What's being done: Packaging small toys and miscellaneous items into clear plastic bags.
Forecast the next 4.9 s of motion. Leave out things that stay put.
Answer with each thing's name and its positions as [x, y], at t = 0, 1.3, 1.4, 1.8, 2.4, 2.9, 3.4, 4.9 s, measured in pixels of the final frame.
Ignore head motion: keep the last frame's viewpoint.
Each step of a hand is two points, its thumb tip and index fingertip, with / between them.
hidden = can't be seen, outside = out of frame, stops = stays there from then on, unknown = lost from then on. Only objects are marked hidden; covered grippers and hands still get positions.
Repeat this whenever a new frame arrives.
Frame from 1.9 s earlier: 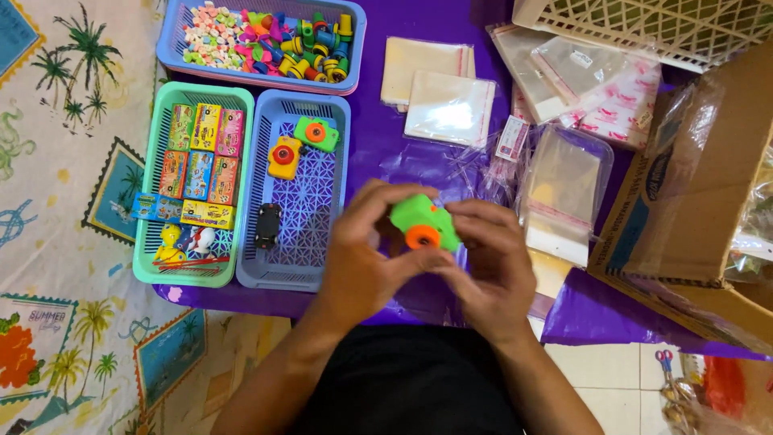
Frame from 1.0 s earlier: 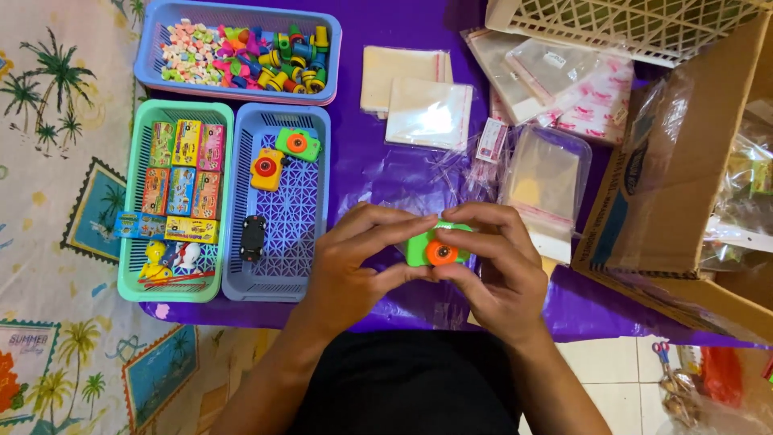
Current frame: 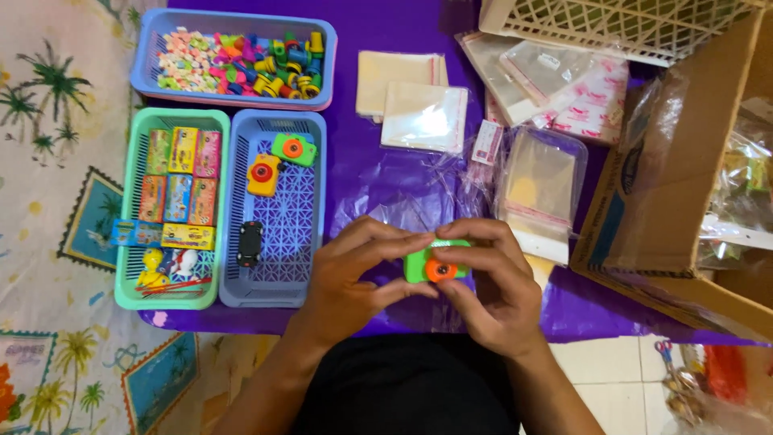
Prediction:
green toy camera with orange lens: [437, 263] [436, 260] [440, 257] [443, 262] [442, 264] [444, 266] [429, 260] [454, 240]
left hand: [438, 291]/[428, 234] [433, 290]/[429, 234] [437, 287]/[431, 233] [438, 289]/[435, 234] [438, 288]/[435, 237] [431, 282]/[432, 243] [428, 287]/[418, 237] [451, 265]/[447, 214]
right hand: [443, 279]/[440, 252] [437, 278]/[441, 249] [439, 277]/[448, 249] [438, 285]/[447, 250] [439, 285]/[449, 251] [431, 292]/[459, 263] [428, 280]/[435, 252] [474, 255]/[481, 224]

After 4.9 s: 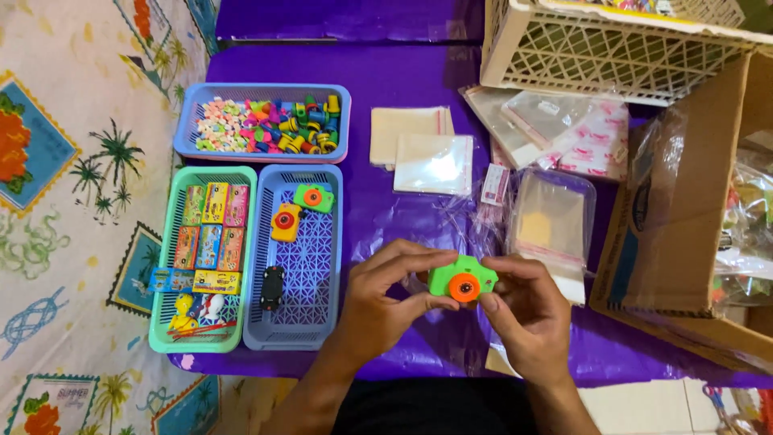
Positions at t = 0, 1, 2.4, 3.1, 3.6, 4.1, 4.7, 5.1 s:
green toy camera with orange lens: [463, 280] [465, 285] [462, 303] [470, 294] [457, 291] [454, 298] [463, 297] [455, 303]
left hand: [460, 306]/[452, 256] [455, 302]/[457, 261] [454, 310]/[454, 289] [461, 321]/[464, 277] [443, 293]/[444, 253] [456, 303]/[452, 280] [448, 302]/[445, 273] [448, 309]/[447, 288]
right hand: [484, 294]/[489, 264] [495, 287]/[495, 277] [474, 309]/[479, 288] [483, 303]/[491, 288] [474, 309]/[474, 280] [457, 318]/[466, 284] [472, 314]/[473, 279] [461, 318]/[464, 290]

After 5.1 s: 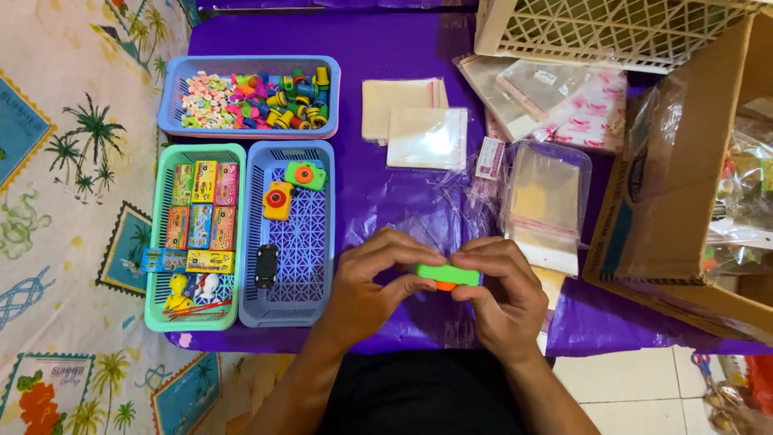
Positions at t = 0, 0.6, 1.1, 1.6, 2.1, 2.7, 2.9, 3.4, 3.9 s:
green toy camera with orange lens: [448, 275] [441, 253] [437, 259] [437, 257] [453, 253] [452, 257] [461, 270] [450, 254] [448, 265]
left hand: [441, 281]/[441, 261] [429, 264]/[436, 269] [439, 277]/[432, 231] [437, 276]/[428, 229] [439, 269]/[446, 228] [444, 281]/[433, 219] [450, 282]/[447, 242] [437, 270]/[438, 251] [444, 274]/[442, 257]
right hand: [454, 290]/[458, 262] [464, 274]/[468, 237] [448, 280]/[463, 242] [456, 275]/[464, 240] [472, 266]/[478, 239] [467, 251]/[476, 267] [451, 265]/[470, 256] [457, 260]/[471, 240] [450, 280]/[466, 258]

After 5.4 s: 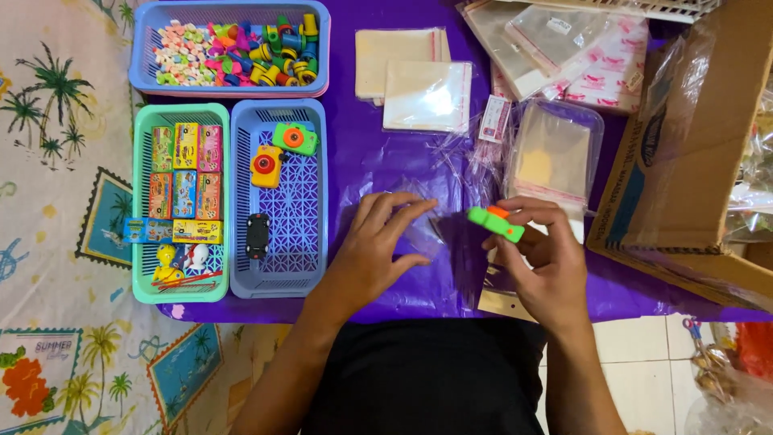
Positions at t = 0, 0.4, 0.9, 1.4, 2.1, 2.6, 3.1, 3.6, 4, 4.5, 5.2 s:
green toy camera with orange lens: [496, 224] [458, 245] [451, 236] [449, 234] [436, 235] [430, 236] [419, 238] [412, 239] [427, 231] [441, 230] [438, 234]
small clear plastic bag: [418, 214] [422, 219] [425, 222] [427, 222] [423, 224] [423, 234] [421, 241] [421, 241] [434, 233] [454, 230] [452, 235]
left hand: [427, 262]/[433, 203] [397, 246]/[439, 186] [410, 249]/[430, 197] [418, 257]/[436, 189] [421, 222]/[424, 200] [427, 272]/[428, 207] [418, 266]/[429, 214] [418, 263]/[427, 213] [451, 271]/[444, 193] [441, 242]/[405, 169] [432, 228]/[425, 195]
right hand: [500, 238]/[513, 223] [456, 258]/[466, 228] [457, 251]/[473, 225] [463, 242]/[470, 222] [441, 251]/[446, 221] [453, 249]/[451, 217] [449, 251]/[448, 215] [442, 251]/[444, 217] [445, 238]/[464, 207] [473, 248]/[504, 213] [474, 236]/[475, 228]

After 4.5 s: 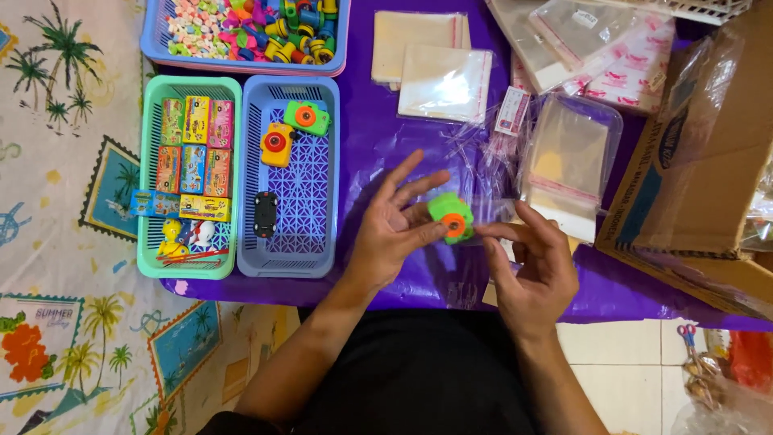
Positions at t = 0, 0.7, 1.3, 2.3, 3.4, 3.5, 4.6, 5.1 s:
green toy camera with orange lens: [451, 219] [446, 223] [464, 222] [449, 227] [443, 220] [439, 217] [442, 218] [470, 233]
small clear plastic bag: [464, 220] [462, 224] [464, 222] [452, 233] [456, 228] [452, 224] [450, 205] [480, 214]
left hand: [450, 231]/[417, 155] [442, 216]/[436, 183] [458, 236]/[443, 184] [464, 248]/[457, 188] [453, 230]/[458, 182] [447, 223]/[452, 181] [411, 207]/[418, 186] [436, 217]/[443, 202]
right hand: [482, 238]/[517, 204] [484, 227]/[486, 219] [476, 235]/[486, 218] [459, 242]/[468, 228] [490, 226]/[475, 217] [496, 228]/[476, 216] [494, 222]/[500, 227] [511, 241]/[537, 224]

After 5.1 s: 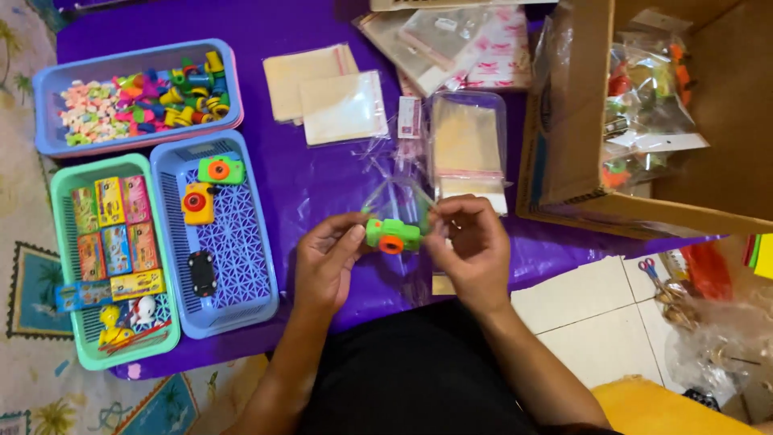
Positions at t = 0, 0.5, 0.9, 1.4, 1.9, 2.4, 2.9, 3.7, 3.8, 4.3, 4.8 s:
green toy camera with orange lens: [393, 236] [397, 234] [394, 235] [379, 241] [365, 256] [372, 266] [369, 271] stops
small clear plastic bag: [395, 216] [394, 222] [389, 216] [371, 219] [357, 235] [361, 247] [359, 253] [364, 255] [365, 254] [364, 253] [359, 261]
left hand: [360, 229]/[365, 215] [361, 235]/[360, 227] [360, 235]/[359, 229] [338, 231]/[343, 211] [321, 235]/[329, 233] [330, 253]/[329, 250] [333, 258]/[325, 250] [339, 256]/[340, 257] [341, 263]/[348, 255] [340, 268]/[350, 252] [340, 271]/[347, 258]
right hand: [422, 232]/[440, 212] [419, 241]/[431, 227] [421, 232]/[430, 227] [403, 235]/[407, 240] [388, 224]/[388, 219] [390, 234]/[395, 235] [385, 244]/[397, 231] [382, 247]/[377, 242] [382, 245]/[377, 240] [382, 242]/[377, 238] [337, 240]/[340, 239]

